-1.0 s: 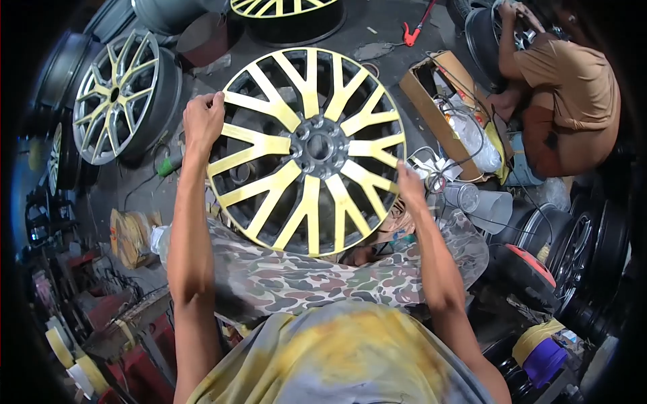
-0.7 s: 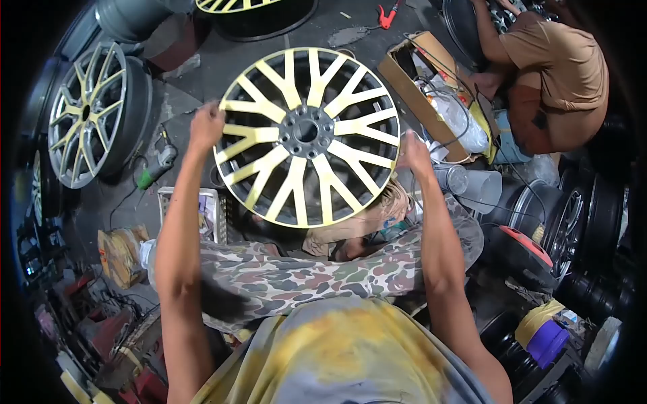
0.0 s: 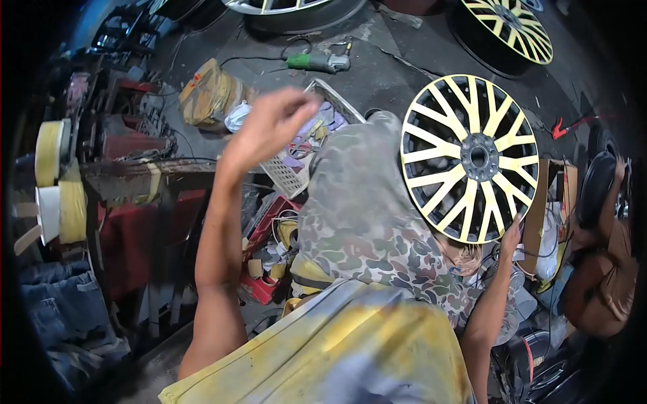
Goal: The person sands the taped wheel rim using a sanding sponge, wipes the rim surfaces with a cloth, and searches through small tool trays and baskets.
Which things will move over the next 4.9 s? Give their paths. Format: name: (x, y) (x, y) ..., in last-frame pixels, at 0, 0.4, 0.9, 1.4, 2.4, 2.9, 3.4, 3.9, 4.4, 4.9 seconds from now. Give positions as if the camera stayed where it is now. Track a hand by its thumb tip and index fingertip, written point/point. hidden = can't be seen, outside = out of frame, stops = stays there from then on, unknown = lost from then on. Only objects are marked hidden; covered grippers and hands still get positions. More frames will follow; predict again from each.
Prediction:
black wheel rim with yellow tape: (478, 157) (485, 156) (493, 156) (493, 157) (493, 156) (492, 157) (493, 161) (491, 158) (487, 157) (492, 161)
coiled white cable: (284, 228) (284, 228) (284, 228) (272, 250) (272, 242) (248, 242) (248, 242) (248, 242) hidden hidden
knife with yellowish handle: hidden (310, 134) (310, 134) (310, 134) (310, 134) (310, 134) (310, 134) (310, 134) (299, 135) (288, 123)
purple sandpaper piece: (321, 117) (321, 117) (321, 117) (321, 117) (321, 117) (321, 117) (321, 117) (321, 117) (321, 117) (302, 138)
left hand: (316, 106)/(314, 102) (291, 229)/(291, 226) (303, 231)/(293, 223) (276, 264)/(273, 258) (288, 239)/(287, 229) (285, 232)/(282, 233) (295, 156)/(286, 149) (292, 161)/(291, 160) (302, 158)/(298, 153) (304, 156)/(305, 156)
right hand: (518, 213)/(515, 211) (511, 217)/(498, 228) (515, 220)/(504, 227) (514, 221)/(503, 229) (515, 224)/(504, 231) (513, 222)/(503, 231) (511, 228)/(504, 237) (509, 227)/(496, 234) (505, 226)/(489, 234) (505, 228)/(498, 233)

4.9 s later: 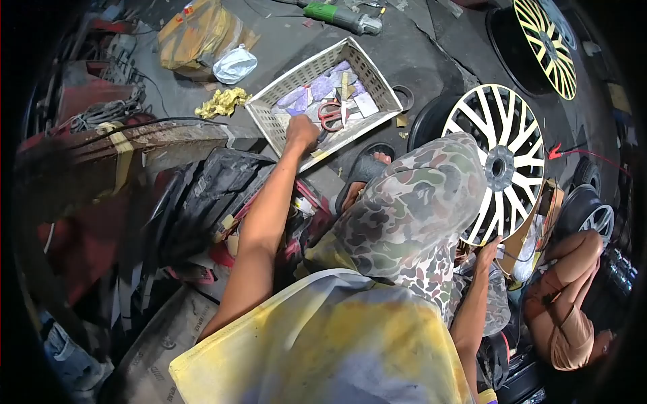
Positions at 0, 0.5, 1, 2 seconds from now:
purple sandpaper piece: (301, 98) (322, 88) (331, 81) (324, 86)
left hand: (309, 123)/(308, 122) (306, 120)/(306, 115) (340, 86)/(318, 76) (314, 102)/(310, 90)

